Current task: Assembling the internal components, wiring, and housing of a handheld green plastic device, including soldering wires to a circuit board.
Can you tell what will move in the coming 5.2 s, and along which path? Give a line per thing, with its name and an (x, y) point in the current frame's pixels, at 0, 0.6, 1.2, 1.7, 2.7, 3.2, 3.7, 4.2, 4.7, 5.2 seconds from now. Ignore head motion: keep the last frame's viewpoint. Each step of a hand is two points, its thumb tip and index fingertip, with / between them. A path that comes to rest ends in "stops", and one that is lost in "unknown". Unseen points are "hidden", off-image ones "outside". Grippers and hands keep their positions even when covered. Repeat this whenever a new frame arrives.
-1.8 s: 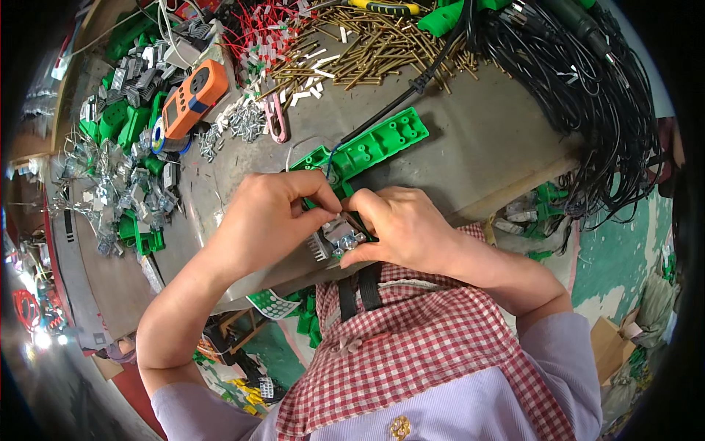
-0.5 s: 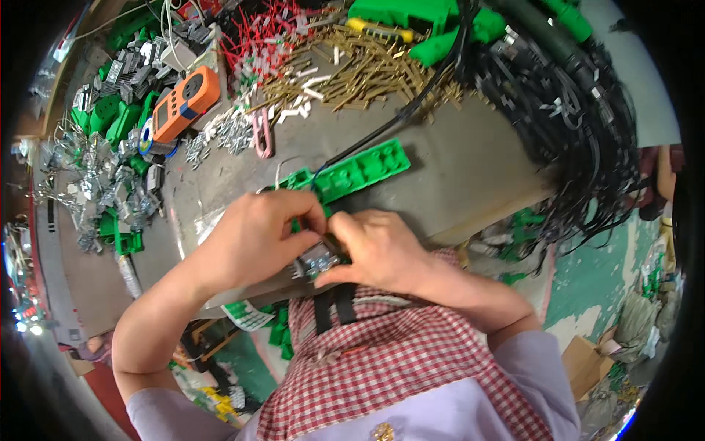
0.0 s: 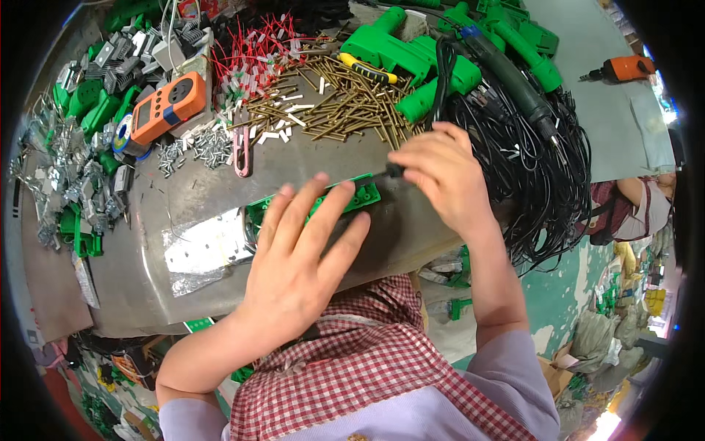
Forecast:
green tool body with metal heating plate: (267, 219) (271, 219) (281, 220) (277, 217) (269, 217) stops
black power cord: (394, 170) (393, 195) (412, 186) (408, 188) (373, 220) stops
left hand: (335, 258)/(356, 223) (325, 278)/(339, 228) (316, 289)/(316, 264) (220, 259)/(211, 247) (286, 287)/(288, 249) (286, 288)/(293, 254) (285, 286)/(286, 250) (284, 293)/(284, 274) (283, 289)/(285, 267) (280, 288)/(284, 264)
right hand: (399, 176)/(393, 160) (395, 207)/(391, 191) (358, 222)/(344, 212) (353, 216)/(348, 209) (275, 186)/(269, 173) (285, 217)/(283, 207) (285, 224)/(282, 216) (286, 228)/(289, 224) (287, 233)/(293, 226) (294, 237)/(283, 218)

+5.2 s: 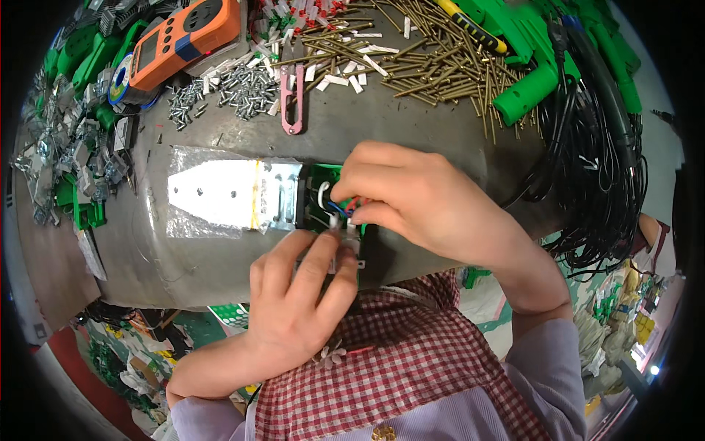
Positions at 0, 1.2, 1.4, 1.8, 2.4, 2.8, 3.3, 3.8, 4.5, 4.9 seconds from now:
right hand: (359, 222)/(348, 197) (330, 197)/(338, 178) (334, 191)/(340, 177) (336, 183)/(339, 171) (346, 197)/(345, 174) (360, 199)/(356, 176) (347, 212)/(335, 194) (345, 210)/(339, 198) (348, 214)/(335, 192) (363, 230)/(350, 194)

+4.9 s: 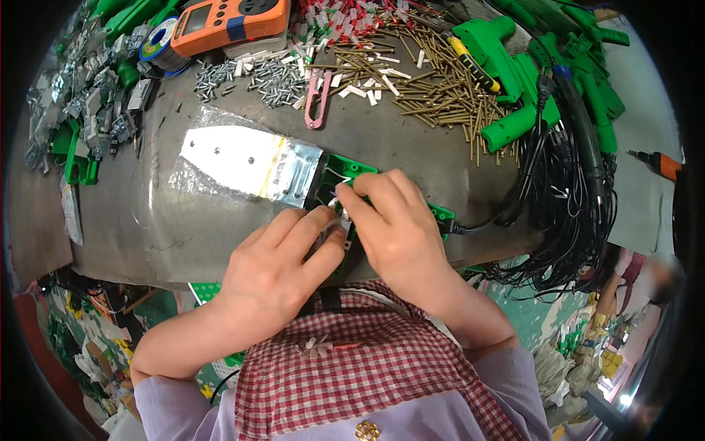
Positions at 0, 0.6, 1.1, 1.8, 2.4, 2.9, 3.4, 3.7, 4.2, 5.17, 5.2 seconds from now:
green tool body with metal heating plate: (336, 186) (339, 190) (338, 190) (342, 192) (324, 187) (329, 183) (329, 185) hidden hidden (294, 194) (294, 194)
green plastic housing cover: (487, 52) (489, 46) (445, 118) (533, 259) (360, 220) (355, 216) (344, 214) hidden hidden (327, 205) (327, 205)
left hand: (317, 263)/(331, 236) (313, 259)/(329, 239) (310, 263)/(332, 236) (315, 256)/(333, 234) (325, 257)/(309, 180) (305, 275)/(311, 176) (318, 268)/(314, 176) (368, 264)/(380, 158) (399, 208)/(411, 123) (213, 108)/(212, 94) (219, 108)/(219, 93)
right hand: (357, 226)/(352, 192) (490, 71)/(503, 41) (450, 113)/(453, 74) (508, 256)/(495, 184) (400, 224)/(401, 180) (389, 226)/(402, 164) (337, 228)/(350, 143) (346, 214)/(362, 148) (387, 190)/(386, 171) (288, 97)/(282, 92) (291, 93)/(285, 87)

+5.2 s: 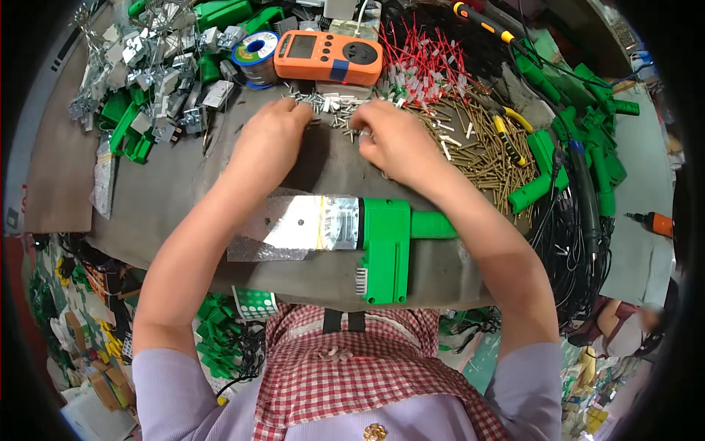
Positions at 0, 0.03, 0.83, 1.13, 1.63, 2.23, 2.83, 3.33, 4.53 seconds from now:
green tool body with metal heating plate: (369, 223) (369, 223) (369, 223) (369, 223) (369, 223) (369, 219) (371, 225) (370, 228) (350, 225)
green plastic housing cover: (389, 237) (389, 237) (389, 237) (389, 237) (389, 237) (389, 234) (389, 247) (389, 245) (369, 249)
pink thread snips: (395, 160) (395, 160) (395, 160) (395, 160) (395, 160) (395, 160) (395, 160) (405, 130) (407, 142)
left hand: (293, 128)/(295, 115) (298, 130)/(302, 117) (332, 153)/(333, 141) (356, 303)/(360, 295) (354, 305)/(370, 295) (353, 312)/(368, 290) (387, 235)/(393, 196) (263, 126)/(266, 115) (432, 259)/(465, 237)
right hand: (365, 139)/(360, 133) (368, 136)/(364, 129) (399, 150)/(395, 143) (415, 257)/(408, 247) (408, 308)/(399, 291) (420, 257)/(409, 233) (413, 177)/(410, 170) (413, 159)/(411, 151) (478, 227)/(482, 213)

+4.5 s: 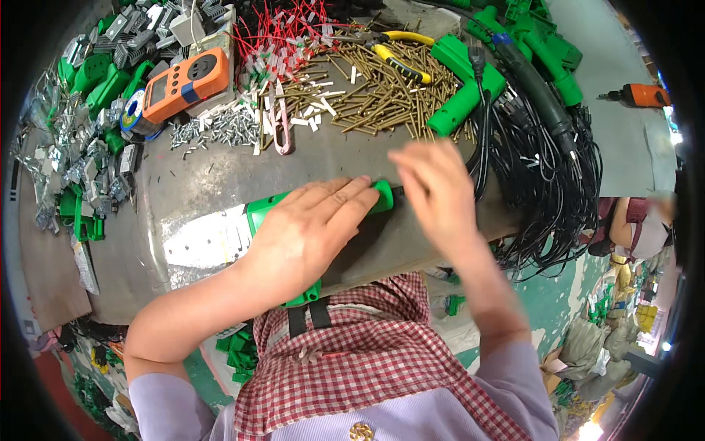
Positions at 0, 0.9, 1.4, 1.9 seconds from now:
long brass screw: hidden hidden (359, 141) (335, 245)
left hand: (352, 229)/(374, 192) (244, 160)/(255, 146) (241, 125)/(238, 117) (211, 166)/(207, 155)
right hand: (401, 172)/(394, 156) (376, 114)/(373, 108) (351, 125)/(354, 116) (338, 255)/(342, 237)

